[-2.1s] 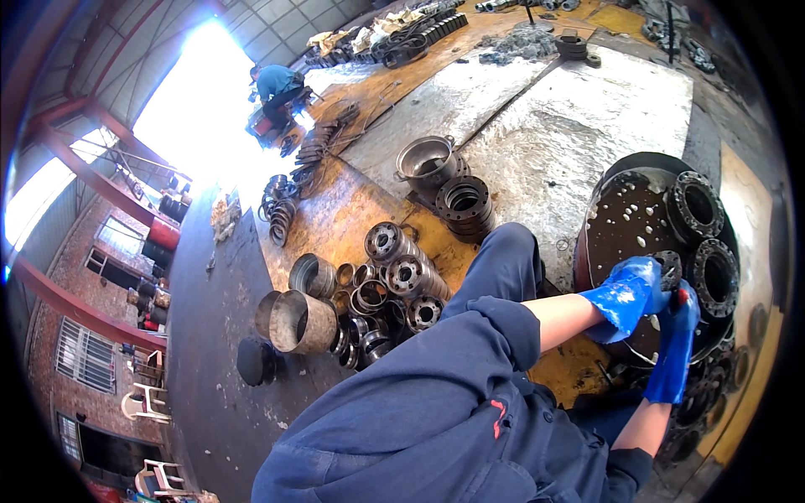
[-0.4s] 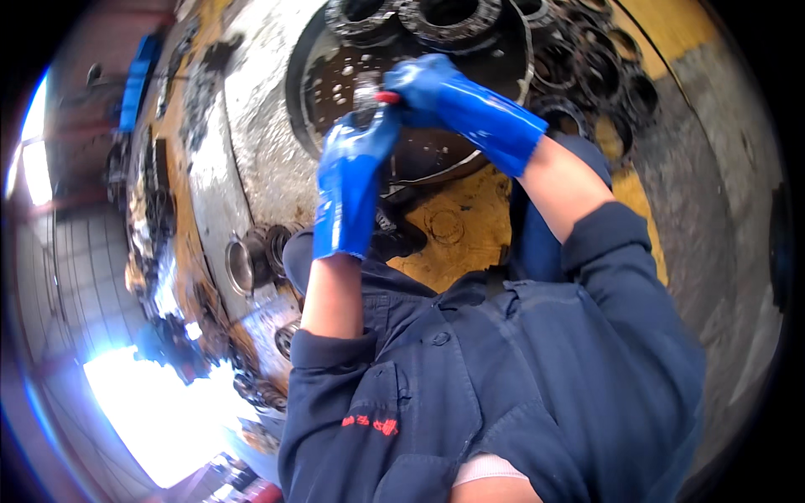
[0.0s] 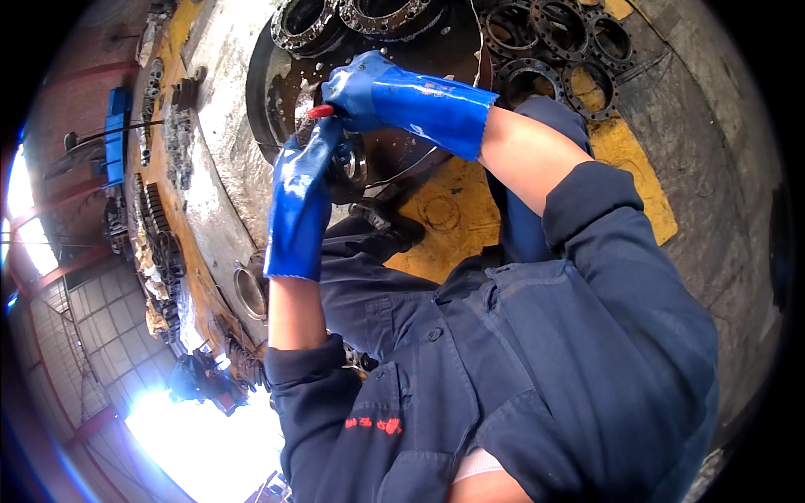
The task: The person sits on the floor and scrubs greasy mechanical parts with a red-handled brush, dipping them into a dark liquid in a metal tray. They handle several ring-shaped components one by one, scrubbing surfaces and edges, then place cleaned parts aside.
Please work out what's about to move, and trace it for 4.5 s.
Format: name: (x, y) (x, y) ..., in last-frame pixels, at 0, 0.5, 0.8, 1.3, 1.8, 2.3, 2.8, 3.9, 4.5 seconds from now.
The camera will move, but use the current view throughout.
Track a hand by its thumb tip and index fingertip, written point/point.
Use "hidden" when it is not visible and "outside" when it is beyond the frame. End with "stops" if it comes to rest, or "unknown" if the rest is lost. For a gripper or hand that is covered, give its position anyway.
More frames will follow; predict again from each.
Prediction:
red-handled brush: (317, 111) (335, 117) (371, 142) (412, 137) (421, 122) (425, 124) (423, 127) (391, 130) (386, 131)
metal flange ring with bolt holes: (333, 151) (268, 193) (235, 265) (281, 272) (297, 272) (291, 269) (286, 272) (279, 275) (279, 275)
left hand: (332, 122)/(341, 128) (252, 183)/(265, 176) (225, 253)/(232, 252) (291, 265)/(286, 267) (313, 266)/(306, 267) (318, 271)/(307, 266) (314, 274)/(302, 265) (250, 234)/(251, 231) (285, 81)/(300, 79)
right hand: (344, 124)/(339, 109) (321, 132)/(315, 122) (361, 150)/(358, 147) (401, 146)/(395, 139) (411, 135)/(406, 128) (413, 138)/(409, 130) (410, 139)/(406, 130) (390, 143)/(400, 138) (398, 134)/(398, 129)

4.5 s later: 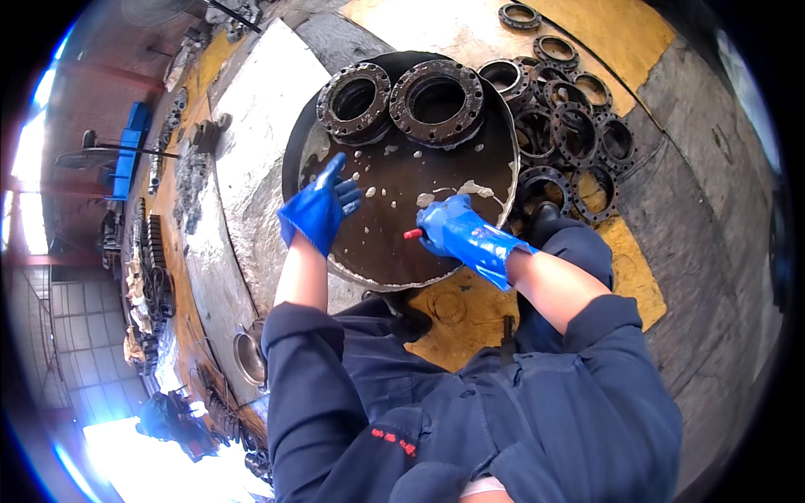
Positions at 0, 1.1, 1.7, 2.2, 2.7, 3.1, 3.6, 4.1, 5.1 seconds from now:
red-handled brush: (419, 233) (409, 234) (402, 193) (420, 165) (369, 187) (424, 186) (350, 207) (423, 182) (383, 217)
metal flange ring with bolt holes: (353, 98) (351, 143) (346, 203) (370, 225) (350, 229) (360, 226) (352, 240) (354, 226) hidden
left hand: (332, 167)/(342, 165) (326, 181)/(342, 167) (321, 207)/(321, 207) (356, 229)/(346, 221) (357, 245)/(354, 220) (361, 241)/(356, 222) (347, 239)/(346, 216) (337, 224)/(344, 217) unknown
right hand: (430, 238)/(429, 231) (430, 238)/(424, 232) (431, 215)/(425, 204) (403, 177)/(407, 181) (349, 205)/(346, 201) (412, 188)/(411, 195) (336, 215)/(337, 212) (407, 194)/(408, 196) (382, 230)/(388, 227)

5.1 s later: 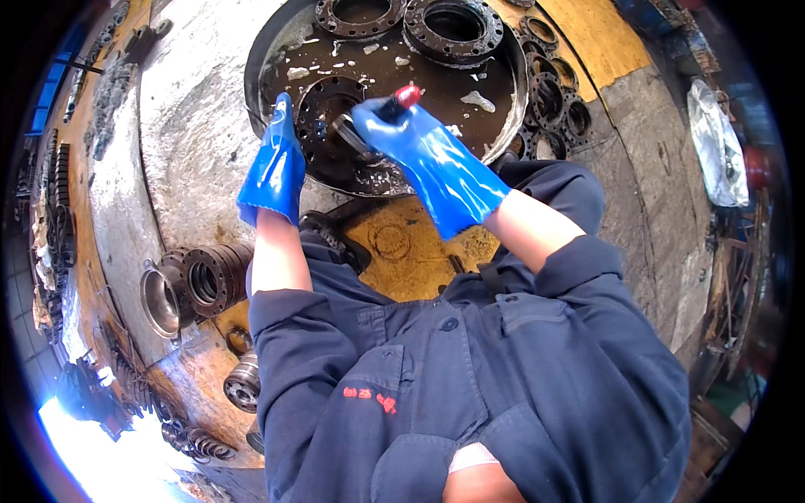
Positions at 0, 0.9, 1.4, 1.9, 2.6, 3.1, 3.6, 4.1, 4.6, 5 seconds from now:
red-handled brush: (377, 114) (349, 134) (351, 121) (405, 131) (340, 88) (333, 97) (393, 110) (375, 78) (332, 99) (412, 107)
right hand: (373, 129)/(379, 127) (337, 143)/(346, 147) (332, 136)/(348, 145) (393, 137)/(402, 141) (325, 101)/(344, 114) (323, 119)/(344, 124) (375, 114)/(370, 113) (348, 85)/(348, 81) (318, 106)/(322, 95) (395, 105)/(395, 103)

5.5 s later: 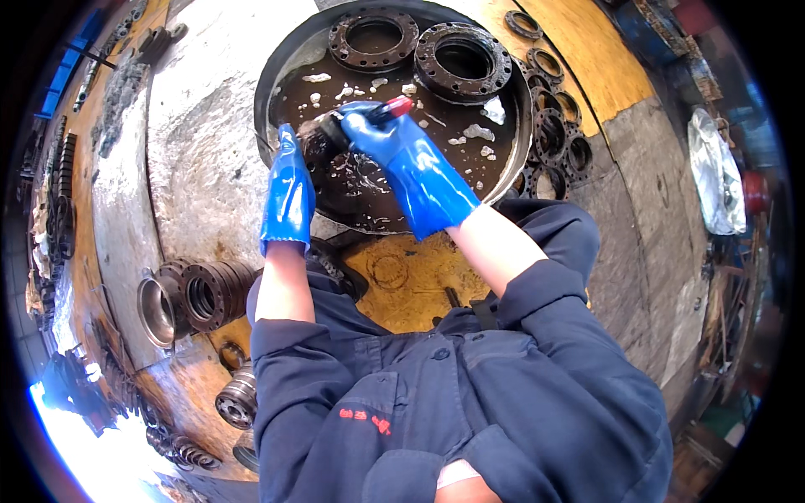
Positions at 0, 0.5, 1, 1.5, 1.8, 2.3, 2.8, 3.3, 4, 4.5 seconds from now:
red-handled brush: (361, 119) (370, 168) (373, 162) (378, 160) (360, 137) (377, 148) (363, 179) (366, 161) (357, 111) (425, 123)
metal flange ring with bolt holes: hidden (345, 150) (349, 149) (342, 151) (347, 155) (349, 155) (343, 154) (346, 152) (327, 151) (347, 148)
right hand: (347, 122)/(342, 124) (361, 167)/(350, 155) (379, 165)/(372, 149) (364, 156)/(366, 166) (393, 129)/(393, 130) (363, 159)/(371, 165) (364, 186)/(335, 180) (372, 170)/(367, 154) (359, 116)/(356, 135) (412, 122)/(409, 134)

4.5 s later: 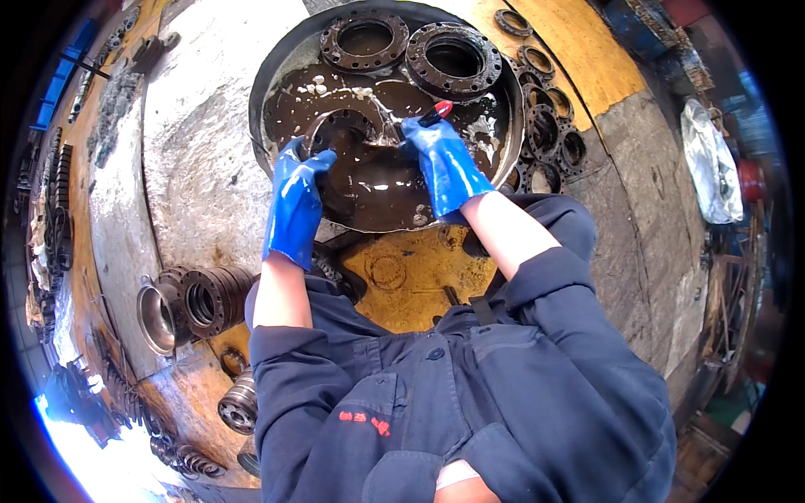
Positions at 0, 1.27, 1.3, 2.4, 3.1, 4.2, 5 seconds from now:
red-handled brush: (419, 122) (437, 119) (433, 119) (440, 108) (444, 84) (429, 89) (426, 114)
metal flange ring with bolt holes: (342, 148) (370, 152) (369, 152) (373, 146) (367, 154) (350, 158) (359, 154)
left hand: (328, 151)/(321, 137) (358, 178)/(341, 149) (361, 177)/(343, 148) (365, 157)/(340, 112) (366, 152)/(362, 131) (341, 178)/(334, 154) (343, 172)/(337, 145)
right hand: (406, 122)/(403, 133) (414, 125)/(418, 136) (412, 127)/(415, 136) (430, 104)/(420, 116) (435, 82)/(431, 92) (412, 91)/(409, 111) (413, 113)/(407, 124)

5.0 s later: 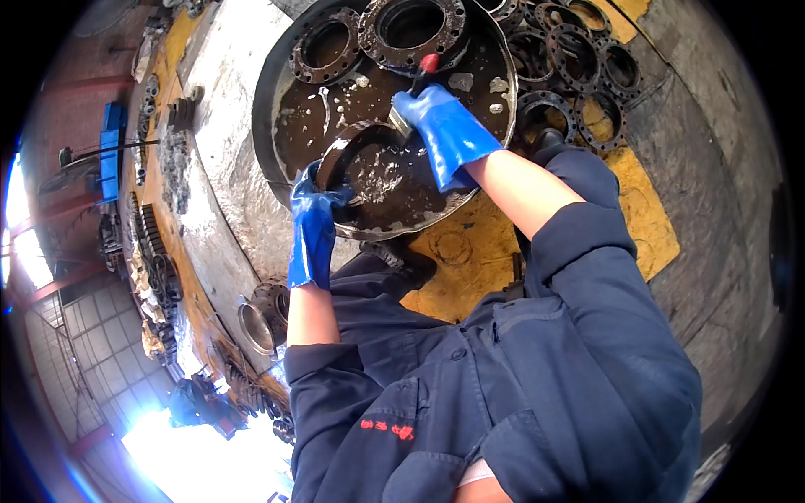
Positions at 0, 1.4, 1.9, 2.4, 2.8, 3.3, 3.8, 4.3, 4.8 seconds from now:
red-handled brush: (413, 94) (382, 106) (376, 182) (386, 157) (374, 181) (382, 167) (380, 174) (378, 154) (379, 161)
metal flange ring with bolt holes: (358, 163) (341, 164) (346, 167) (348, 165) (341, 169) (346, 165) (349, 163) (338, 170) (352, 157)
left hand: (347, 187)/(335, 163) (335, 178)/(326, 155) (303, 157)/(321, 147) (312, 153)/(333, 150) (308, 158)/(326, 150) (313, 154)/(329, 147) (315, 155)/(330, 147) (302, 163)/(321, 154) (314, 149)/(332, 139)
right hand: (395, 102)/(401, 111) (365, 110)/(366, 122) (380, 182)/(346, 181) (383, 173)/(383, 156) (362, 180)/(365, 197) (364, 156)/(366, 168) (380, 164)/(354, 157) (386, 152)/(356, 144) (368, 178)/(362, 167)

